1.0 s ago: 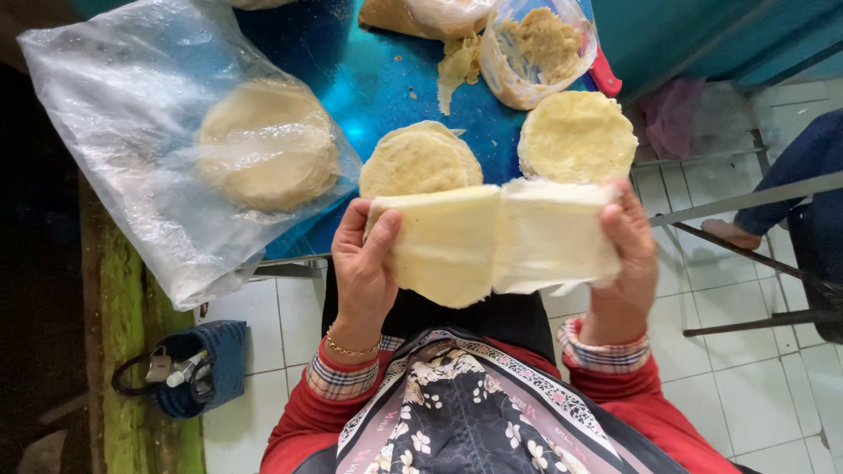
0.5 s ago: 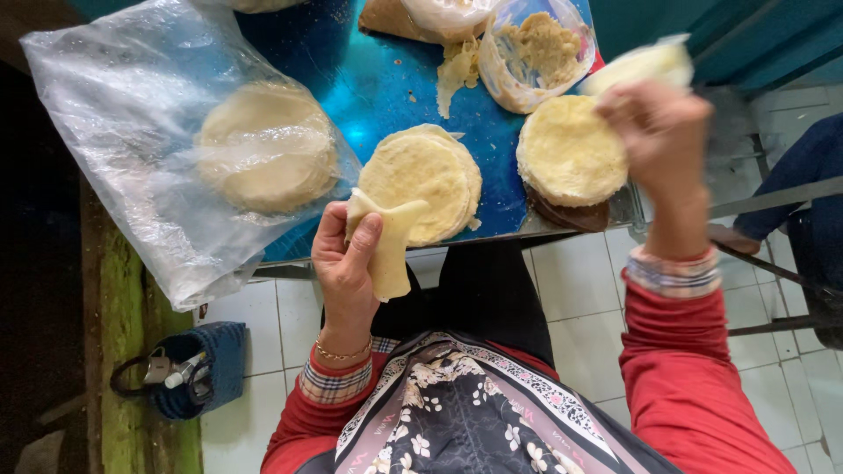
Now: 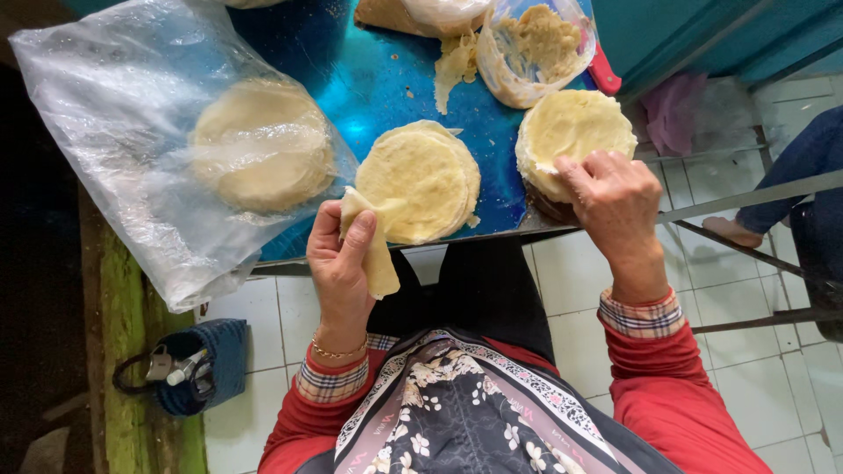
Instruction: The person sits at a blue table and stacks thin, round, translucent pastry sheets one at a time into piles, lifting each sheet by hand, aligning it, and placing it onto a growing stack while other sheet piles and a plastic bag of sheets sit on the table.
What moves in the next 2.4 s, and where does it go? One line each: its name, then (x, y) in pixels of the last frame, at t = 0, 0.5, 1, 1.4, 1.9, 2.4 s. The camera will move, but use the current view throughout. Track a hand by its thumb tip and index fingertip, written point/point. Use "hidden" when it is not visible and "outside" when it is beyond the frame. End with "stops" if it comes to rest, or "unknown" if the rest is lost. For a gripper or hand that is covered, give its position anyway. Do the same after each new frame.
thin round pale pastry sheet: (374, 240) (396, 234) (427, 174) (464, 218) (445, 231) (434, 205)
left hand: (365, 217)/(360, 215) (392, 207)/(390, 198) (430, 190)/(429, 158) (464, 253)/(435, 191) (386, 201)/(441, 184) (405, 230)/(421, 212)
right hand: (558, 173)/(559, 162) (560, 182)/(585, 146) (443, 216)/(449, 195) (499, 168)/(480, 163) (476, 197)/(484, 162) (465, 175)/(470, 167)

